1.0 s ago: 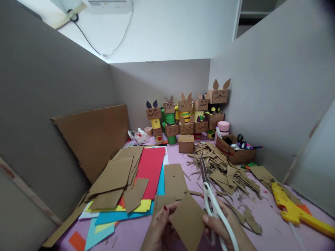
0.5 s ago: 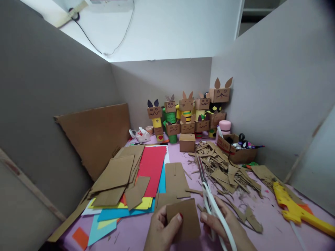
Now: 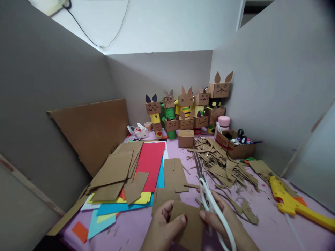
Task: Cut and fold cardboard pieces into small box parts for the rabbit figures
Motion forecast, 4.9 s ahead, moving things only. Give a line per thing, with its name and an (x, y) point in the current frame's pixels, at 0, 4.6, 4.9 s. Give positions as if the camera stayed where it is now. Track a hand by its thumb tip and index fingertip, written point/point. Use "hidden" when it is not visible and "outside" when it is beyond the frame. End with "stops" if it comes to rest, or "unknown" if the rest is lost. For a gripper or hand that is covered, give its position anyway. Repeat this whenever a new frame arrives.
white-handled scissors: (204, 187) hidden (195, 196)
small brown cardboard square: (187, 224) (163, 203) (169, 205)
left hand: (188, 216)/(186, 208) (171, 202)/(168, 190) (176, 208)/(171, 191)

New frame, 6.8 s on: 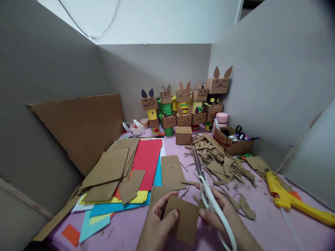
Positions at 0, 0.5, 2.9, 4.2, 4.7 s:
small brown cardboard square: (182, 219) (180, 217) (152, 198) (156, 200) (162, 204)
left hand: (180, 209)/(177, 194) (177, 202)/(168, 186) (163, 197)/(153, 182) (169, 200)/(157, 186) (169, 207)/(167, 187)
right hand: (196, 211)/(196, 188) (193, 220)/(192, 193) unknown

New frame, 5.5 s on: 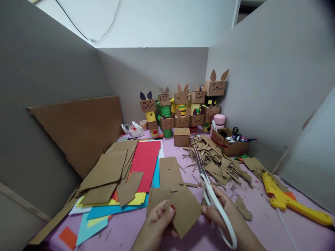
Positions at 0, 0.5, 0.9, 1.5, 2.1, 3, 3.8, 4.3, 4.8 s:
small brown cardboard square: (185, 211) (137, 189) (146, 187) (160, 196) (181, 216) (157, 209) (176, 222) (180, 228) (177, 245)
small brown cardboard square: (162, 197) (162, 197) (162, 197) (178, 208) (200, 217) (201, 232) (200, 238) (192, 242) outside
left hand: (179, 206)/(183, 213) (137, 189)/(135, 184) (145, 191)/(141, 187) (154, 193)/(154, 194) (173, 218)/(171, 214) (147, 208)/(143, 203) (166, 217)/(161, 207) (173, 226)/(165, 223) (167, 250)/(163, 222)
right hand: (197, 207)/(198, 187) (214, 201)/(208, 182) (193, 202)/(189, 196) (188, 191)/(189, 195) (199, 198)/(197, 198) (197, 199)/(193, 200) (193, 201)/(190, 204) (193, 208)/(188, 210) (189, 246)/outside

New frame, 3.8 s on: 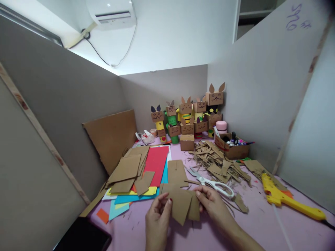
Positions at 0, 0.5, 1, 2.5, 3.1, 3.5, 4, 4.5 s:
small brown cardboard square: (180, 205) (183, 208) (181, 222) (176, 218) (179, 222) (179, 220) stops
small brown cardboard square: (193, 206) (187, 206) (181, 221) (183, 216) (178, 221) (177, 219) stops
left hand: (172, 199)/(169, 194) (177, 206)/(172, 205) (173, 223)/(170, 207) (169, 222)/(170, 225) (171, 220)/(173, 212) (172, 222)/(172, 210) (171, 213)/(175, 210) (175, 217)/(176, 210)
right hand: (193, 190)/(192, 194) (192, 193)/(190, 197) (191, 224)/(194, 228) (188, 208)/(191, 223) (186, 215)/(189, 228) (191, 221)/(187, 223) (191, 220)/(187, 222) (192, 221)/(185, 217)

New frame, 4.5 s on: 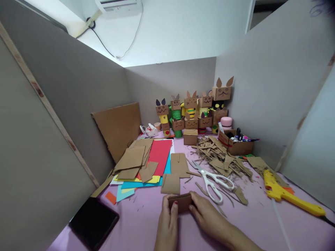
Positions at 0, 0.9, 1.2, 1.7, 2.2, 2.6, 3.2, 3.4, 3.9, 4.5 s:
small brown cardboard square: (180, 204) (181, 203) (187, 185) (191, 179) (193, 182) (195, 177) (200, 177) (208, 199) (210, 207) (210, 207)
small brown cardboard square: (181, 202) (181, 201) (188, 184) (192, 178) (194, 182) (196, 177) (200, 176) (208, 197) (210, 205) (210, 205)
left hand: (176, 202)/(177, 196) (175, 201)/(173, 192) (181, 182)/(178, 170) (193, 185)/(180, 169) (191, 191)/(185, 171) (195, 195)/(179, 165) (181, 177)/(182, 168) (188, 181)/(193, 176) (206, 196)/(216, 199) (211, 206)/(212, 209)
right hand: (192, 207)/(186, 204) (191, 206)/(186, 189) (192, 185)/(194, 185) (194, 180)/(197, 184) (194, 180)/(194, 184) (200, 175)/(201, 181) (205, 177)/(204, 180) (214, 199)/(212, 203) (219, 212)/(211, 209) (221, 206)/(218, 214)

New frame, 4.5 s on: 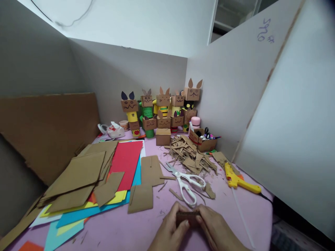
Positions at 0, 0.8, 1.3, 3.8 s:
small brown cardboard square: (188, 219) (187, 220) (187, 219) (163, 197)
small brown cardboard square: (188, 216) (187, 218) (187, 216) (164, 196)
left hand: (190, 219)/(190, 222) (188, 222)/(188, 222) (190, 223)/(186, 224) (163, 193)/(164, 188)
right hand: (198, 215)/(195, 224) (195, 226)/(191, 220) (196, 227)/(188, 211) (174, 189)/(169, 190)

